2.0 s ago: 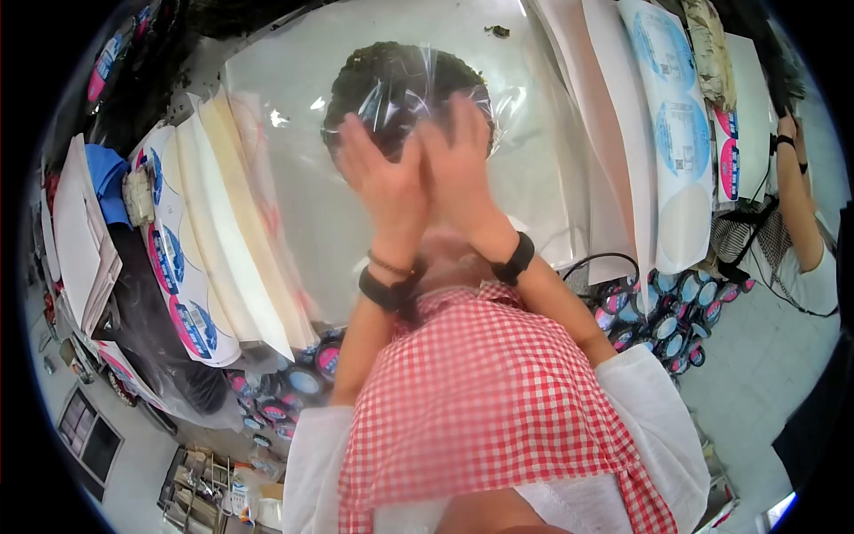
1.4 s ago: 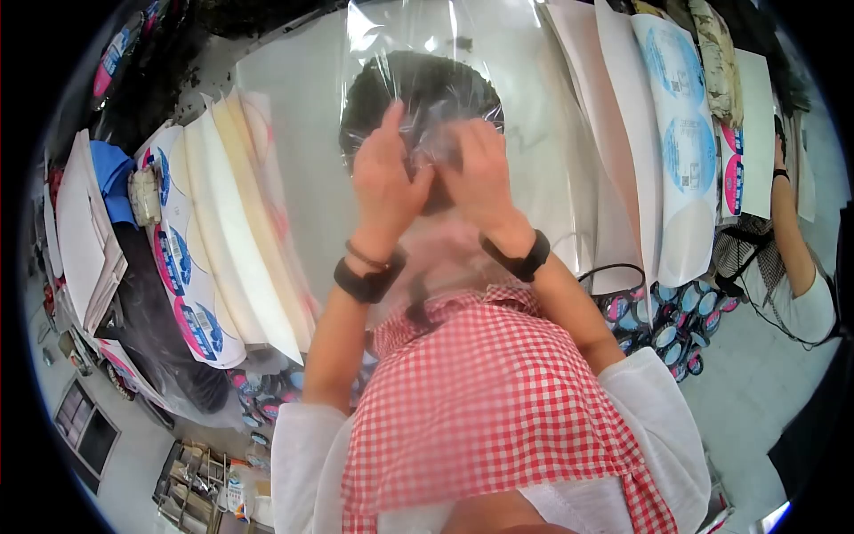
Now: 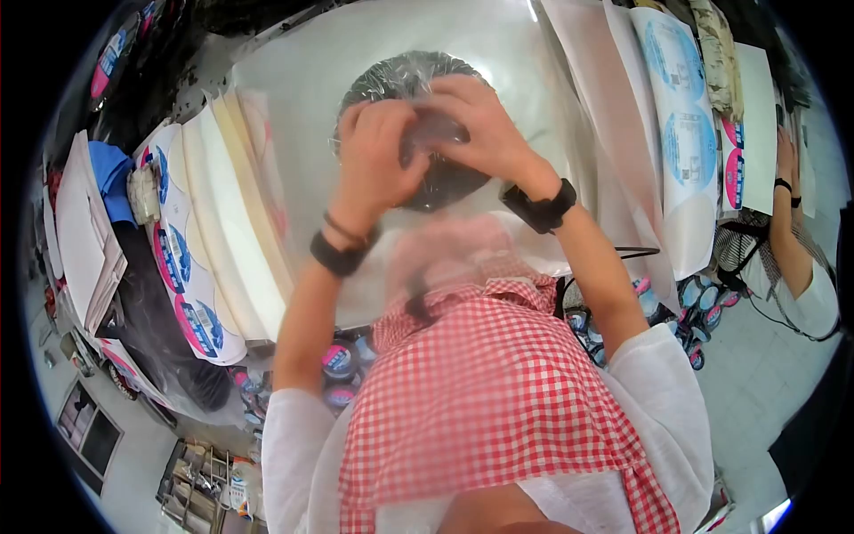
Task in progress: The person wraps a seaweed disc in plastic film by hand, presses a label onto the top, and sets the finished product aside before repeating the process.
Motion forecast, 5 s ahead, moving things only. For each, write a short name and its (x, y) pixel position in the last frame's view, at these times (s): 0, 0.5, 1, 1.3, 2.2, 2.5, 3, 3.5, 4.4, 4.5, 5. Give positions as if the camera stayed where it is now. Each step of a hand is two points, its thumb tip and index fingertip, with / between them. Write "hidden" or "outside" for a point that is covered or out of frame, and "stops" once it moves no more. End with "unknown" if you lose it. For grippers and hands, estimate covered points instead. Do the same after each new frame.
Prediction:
dark round seaweed disc: (418, 129) (417, 131) (425, 124) (433, 145) (438, 145) (438, 144) (438, 144) (427, 147) (418, 139) (416, 141) (414, 148)
clear plastic film sheet: (418, 129) (417, 131) (425, 124) (433, 145) (438, 145) (438, 144) (438, 144) (427, 147) (418, 139) (416, 141) (414, 148)
round light blue label: (690, 152) (690, 152) (690, 152) (690, 152) (686, 146) (690, 149) (687, 148) (747, 202) (413, 137) (413, 138) (410, 144)
left hand: (425, 144)/(410, 114) (432, 123)/(437, 101) (436, 113)/(430, 104) (439, 133)/(436, 124) (439, 138)/(429, 113) (440, 135)/(428, 112) (438, 134)/(426, 113) (439, 133)/(423, 120) (434, 156)/(394, 118) (376, 135)/(380, 103) (297, 169)/(309, 122)
right hand: (435, 142)/(430, 101) (437, 148)/(447, 96) (652, 235)/(656, 223) (666, 152)/(672, 150) (665, 159)/(670, 155) (671, 160)/(678, 158) (685, 172)/(696, 164) (705, 215)/(727, 181) (409, 124)/(413, 76) (405, 126)/(411, 78) (375, 152)/(366, 113)

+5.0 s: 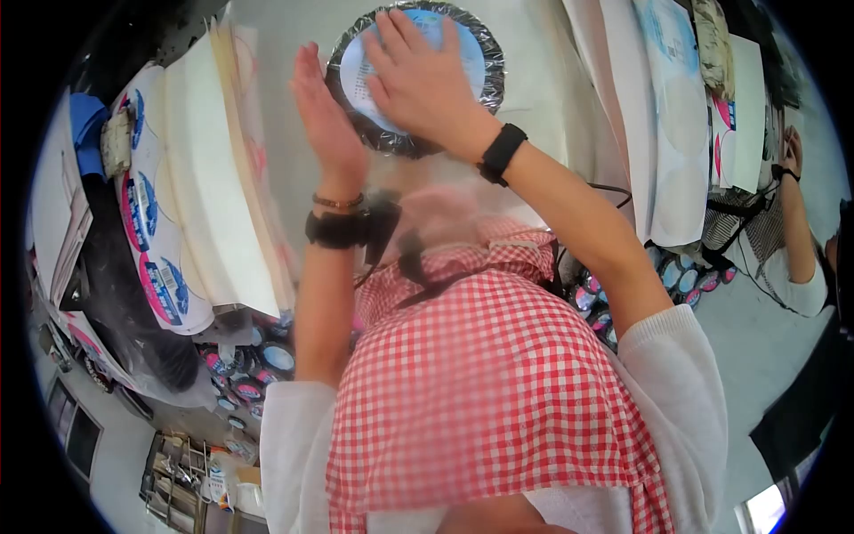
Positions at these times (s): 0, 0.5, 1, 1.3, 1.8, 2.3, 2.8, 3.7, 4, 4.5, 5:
dark round seaweed disc: (415, 79) (447, 61) (451, 55) (443, 56) (440, 57) (443, 56) (458, 55) (425, 42) (420, 44) (263, 154) (107, 469)
clear plastic film sheet: (415, 79) (447, 61) (451, 55) (443, 56) (440, 57) (443, 56) (458, 55) (425, 42) (420, 44) (263, 154) (107, 469)
round light blue label: (412, 73) (434, 62) hidden hidden hidden hidden hidden hidden hidden hidden (100, 468)
round pink and blue label: (163, 288) (163, 288) (163, 288) (160, 286) (166, 285) (167, 282) (116, 382) (412, 33) (398, 40) (246, 181) hidden
left hand: (290, 82)/(307, 45) (399, 106)/(383, 73) (187, 239)/(193, 230) (187, 280)/(163, 283) (187, 281)/(178, 279) (194, 280)/(183, 276) (143, 404)/(139, 397) (448, 70)/(444, 32) (333, 54)/(323, 21) (256, 145)/(327, 92) unknown
right hand: (373, 81)/(368, 40) (481, 82)/(503, 31) (430, 77)/(432, 23) (432, 71)/(429, 21) (429, 69)/(428, 20) (430, 72)/(430, 22) (538, 69)/(565, 38) (485, 67)/(505, 23) (490, 59)/(508, 1) outside unknown

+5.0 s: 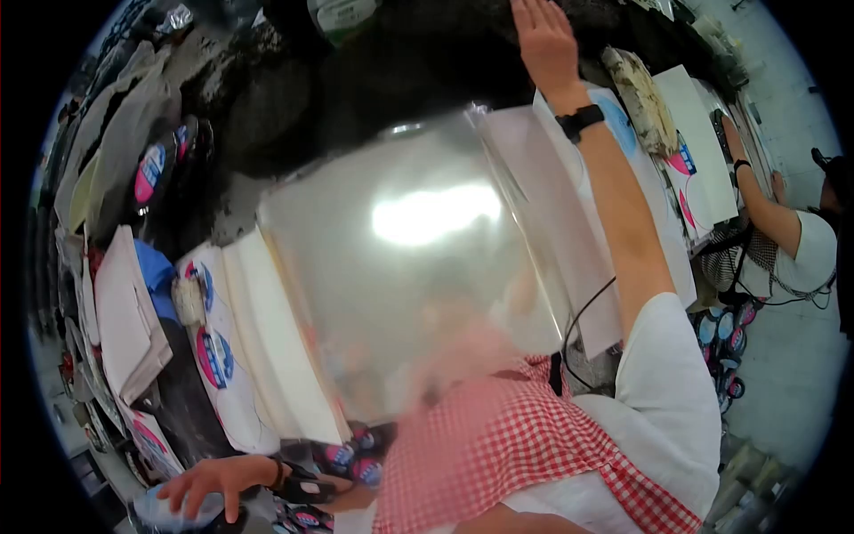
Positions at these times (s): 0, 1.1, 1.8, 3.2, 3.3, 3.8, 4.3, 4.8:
dark round seaweed disc: hidden (419, 273) (410, 270) (416, 266) (414, 269) (415, 267) (419, 268) (414, 256)
clear plastic film sheet: (407, 260) (407, 260) (407, 260) (429, 262) (427, 262) (426, 246) (418, 243) (421, 236)
left hand: (190, 501)/(167, 508) (367, 329)/(345, 304) (396, 398)/(384, 393) (393, 384)/(391, 379) (393, 387)/(391, 380) (367, 345)/(370, 340) (456, 284)/(404, 255) (423, 276)/(399, 249)
right hand: (526, 22)/outside (422, 305)/(410, 272) (417, 301)/(404, 270) (445, 313)/(415, 293) (443, 305)/(418, 288) (438, 323)/(433, 302) (415, 269)/(420, 270) (438, 282)/(437, 252)

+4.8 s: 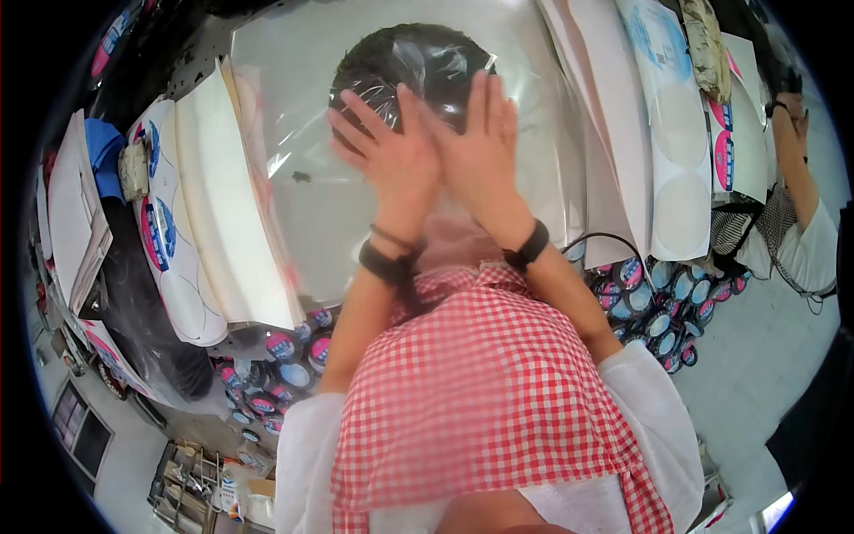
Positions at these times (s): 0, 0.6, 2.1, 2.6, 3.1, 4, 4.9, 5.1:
round light blue label: (658, 41) (658, 41) (658, 41) (658, 41) (662, 40) (787, 77) (407, 93) (405, 95)
left hand: (421, 124)/(397, 86) (418, 127)/(414, 94) (417, 66)/(420, 37) (438, 82)/(434, 65) (432, 78)/(430, 69) (428, 72)/(403, 28) (425, 95)/(386, 64) (405, 87)/(372, 63)
right hand: (440, 133)/(447, 94) (425, 121)/(439, 92) (422, 106)/(424, 61) (467, 124)/(483, 79) (638, 69)/(641, 67) (749, 89)/(752, 89) (401, 74)/(398, 39) (397, 73)/(393, 35)

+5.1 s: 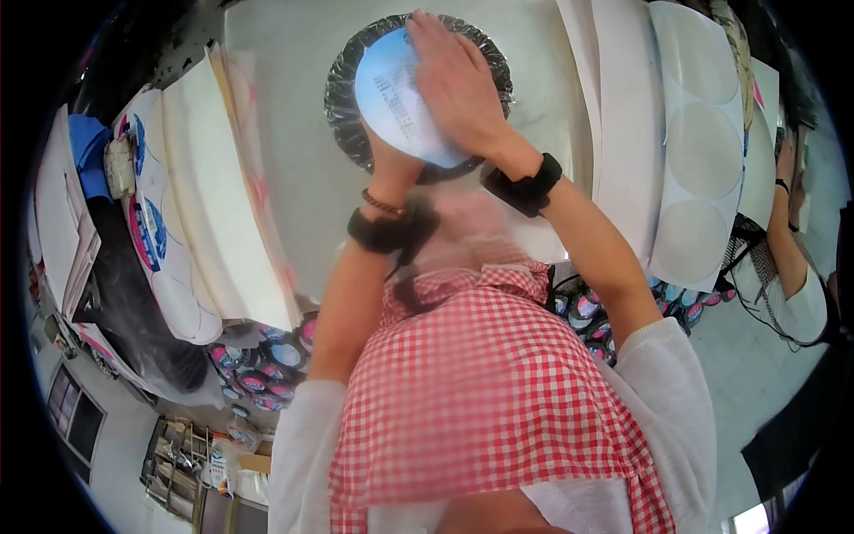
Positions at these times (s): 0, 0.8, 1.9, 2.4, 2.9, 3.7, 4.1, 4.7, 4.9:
dark round seaweed disc: (419, 97) (419, 94) (441, 90) (429, 84) (430, 82) hidden hidden hidden hidden
dark round seaweed disc: hidden hidden hidden hidden hidden hidden (506, 62) (435, 114) (434, 115)
clear plastic film sheet: (419, 97) (419, 94) (441, 90) (429, 84) (430, 82) hidden hidden hidden hidden
round pink and blue label: (148, 232) (148, 232) (105, 290) (420, 83) (434, 79) hidden hidden hidden hidden
left hand: (420, 88)/(383, 57) (333, 126)/(302, 98) (122, 326)/(125, 320) (410, 148)/(430, 107) (430, 91)/(411, 35) (122, 392)/(77, 257) (306, 181)/(301, 137) (362, 171)/(359, 148) (364, 273)/(360, 267)
right hand: (413, 77)/(410, 29) (485, 118)/(520, 82) (484, 163)/(513, 100) (494, 99)/(519, 58) (511, 94)/(521, 52) unknown

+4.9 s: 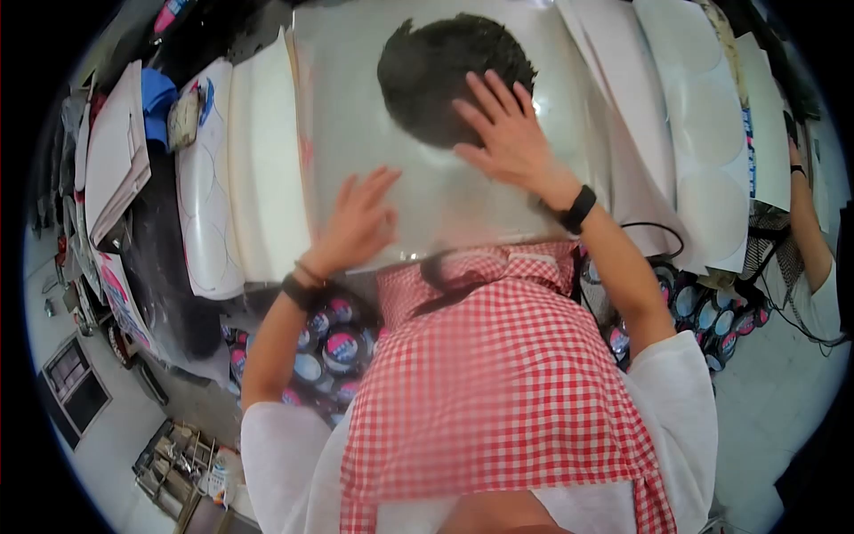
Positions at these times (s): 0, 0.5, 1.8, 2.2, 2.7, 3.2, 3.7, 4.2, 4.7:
dark round seaweed disc: (456, 81) (444, 81) (442, 69) (442, 69) (446, 68) (444, 65) (440, 70) (445, 72) (447, 77)
clear plastic film sheet: (447, 120) (446, 111) (443, 88) (445, 85) (445, 87) (445, 101) (441, 105) (420, 94) (413, 81)
white label backing sheet: (705, 129) (705, 129) (705, 129) (705, 129) (705, 129) (705, 129) (705, 129) (705, 129) (644, 121)
left hand: (390, 228)/(387, 221) (386, 166)/(387, 165) (454, 87)/(447, 68) (447, 73)/(433, 55) (457, 63)/(438, 30) (460, 75)/(440, 40) (439, 59)/(455, 34) (469, 73)/(458, 52) (465, 68)/(459, 48)
right hand: (460, 145)/(459, 103) (458, 149)/(446, 118) (457, 94)/(460, 70) (456, 79)/(463, 55) (455, 79)/(458, 50) (447, 53)/(457, 22) (477, 85)/(499, 38) (575, 135)/(601, 84) (627, 203)/(643, 184)

